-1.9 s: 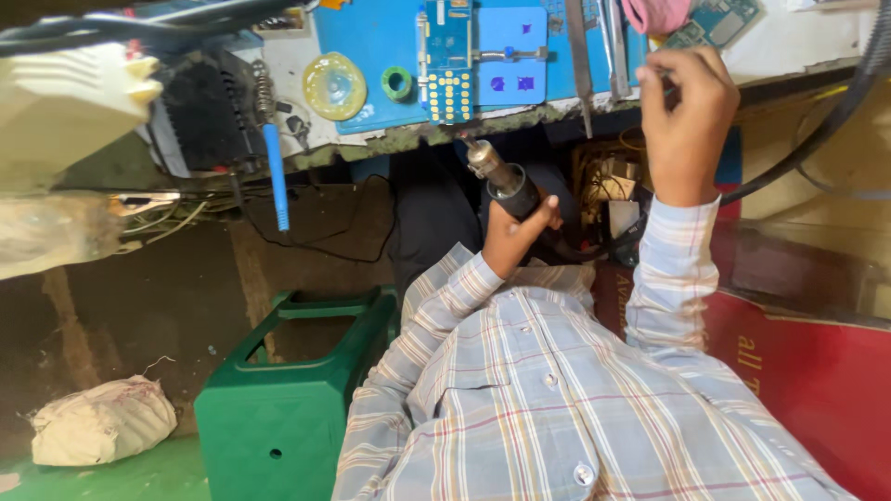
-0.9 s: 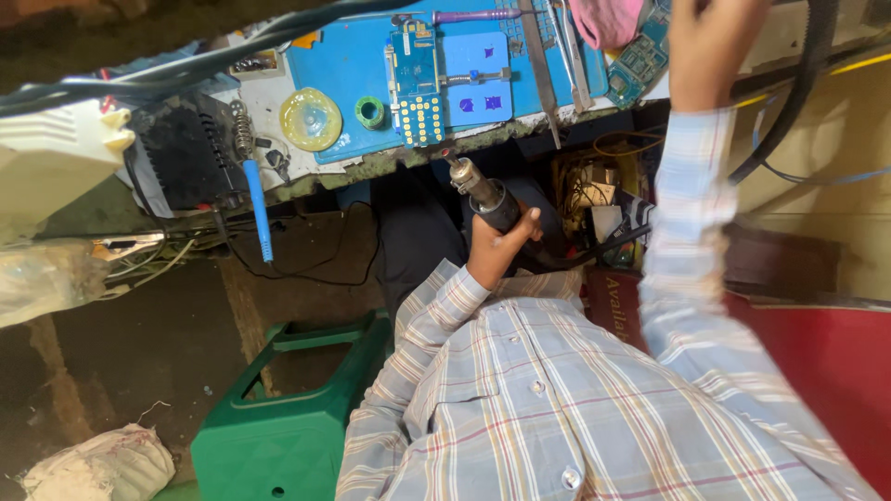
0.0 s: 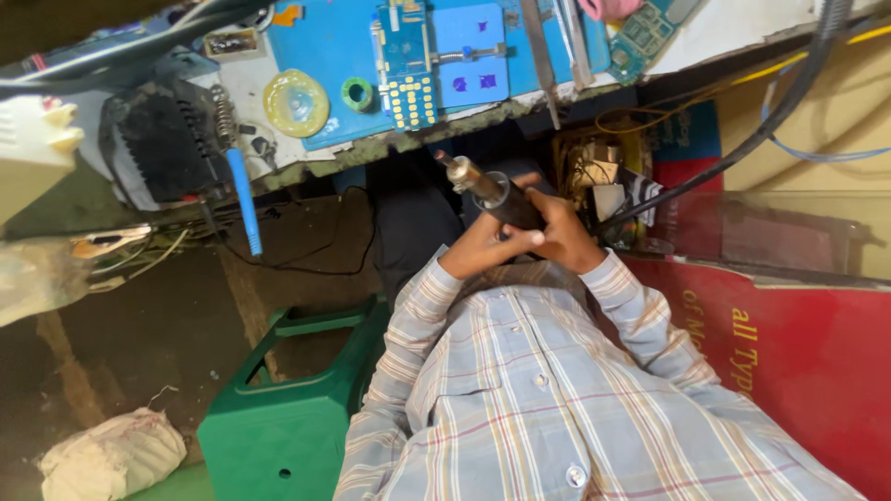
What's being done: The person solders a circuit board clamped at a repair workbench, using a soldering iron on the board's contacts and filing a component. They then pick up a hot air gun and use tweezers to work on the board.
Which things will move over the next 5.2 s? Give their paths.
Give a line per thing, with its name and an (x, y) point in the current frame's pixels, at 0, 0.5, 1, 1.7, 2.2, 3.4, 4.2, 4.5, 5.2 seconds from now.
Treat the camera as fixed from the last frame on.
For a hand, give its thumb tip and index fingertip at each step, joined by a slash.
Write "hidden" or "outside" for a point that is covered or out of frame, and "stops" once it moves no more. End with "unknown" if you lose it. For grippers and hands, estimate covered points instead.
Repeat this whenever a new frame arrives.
hot air gun: (504, 200) (519, 196) (508, 182) (511, 177) (509, 177) (512, 178) (501, 201) (511, 205) (498, 213)
left hand: (536, 238)/(533, 183) (442, 229)/(426, 210) stops
right hand: (512, 230)/(518, 209) (507, 220)/(514, 203) (499, 204)/(509, 200) (503, 203)/(514, 203) (500, 203)/(511, 201) (502, 204)/(515, 204) (495, 235)/(512, 239) (512, 240)/(525, 245) (497, 243)/(511, 258)

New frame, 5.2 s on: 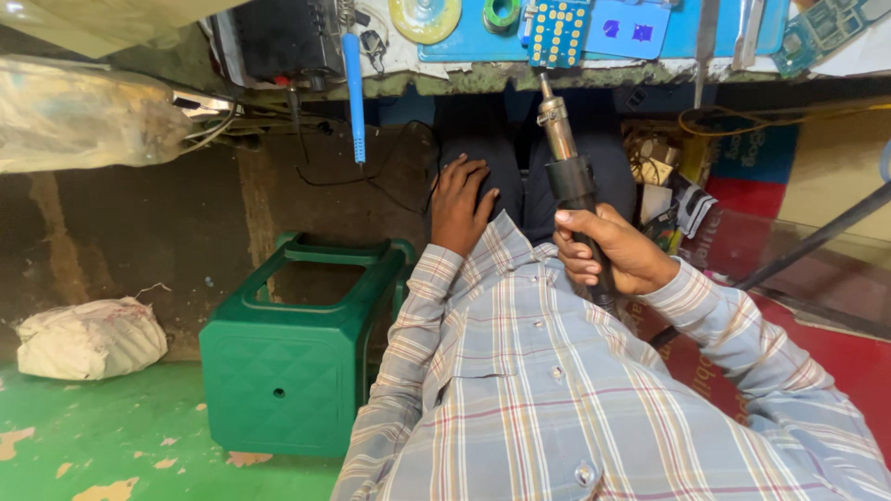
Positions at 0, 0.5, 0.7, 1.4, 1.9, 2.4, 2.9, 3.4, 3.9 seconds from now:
hot air gun: (572, 185) (581, 185) (588, 182) (689, 157) (724, 85) (704, 51) (708, 48) stops
left hand: (495, 193)/(486, 171) (496, 191)/(489, 171) (496, 191)/(490, 171) (503, 185)/(496, 167) (502, 183)/(496, 165) (501, 183)/(495, 167) (501, 186)/(495, 171) (507, 194)/(495, 194) (509, 199)/(490, 207)
right hand: (563, 216)/(572, 236) (570, 216)/(577, 236) (577, 216)/(584, 237) (703, 182)/(721, 177) (737, 128)/(788, 90) (726, 88)/(792, 46) (729, 85)/(801, 39) (734, 87)/(800, 37) (726, 81)/(797, 35)

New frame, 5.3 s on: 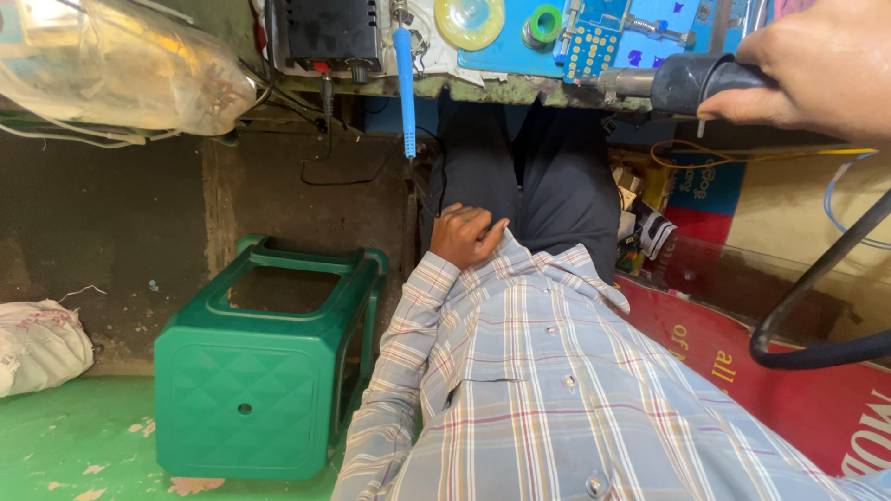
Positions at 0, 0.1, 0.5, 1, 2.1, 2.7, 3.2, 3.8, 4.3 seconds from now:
hot air gun: (689, 85) (689, 86) (703, 83) (646, 196) (555, 192) (548, 200) (546, 197) stops
curved metal tweezers: (757, 17) (757, 17) (757, 17) (757, 17) (769, 45) (736, 132) (671, 111) (651, 119) (644, 116)
left hand: (505, 221)/(478, 237) (505, 220)/(478, 236) (503, 219)/(477, 235) (506, 223)/(481, 236) (578, 225)/(581, 213) (574, 234)/(579, 223) (571, 231)/(576, 220) stops
right hand: (708, 118)/(770, 87) (708, 118)/(771, 87) (726, 120)/(779, 88) (645, 223)/(660, 207) (710, 65)/(728, 67) (654, 143)/(671, 145) (618, 141)/(616, 118) (608, 149)/(608, 135) (600, 148)/(601, 136)

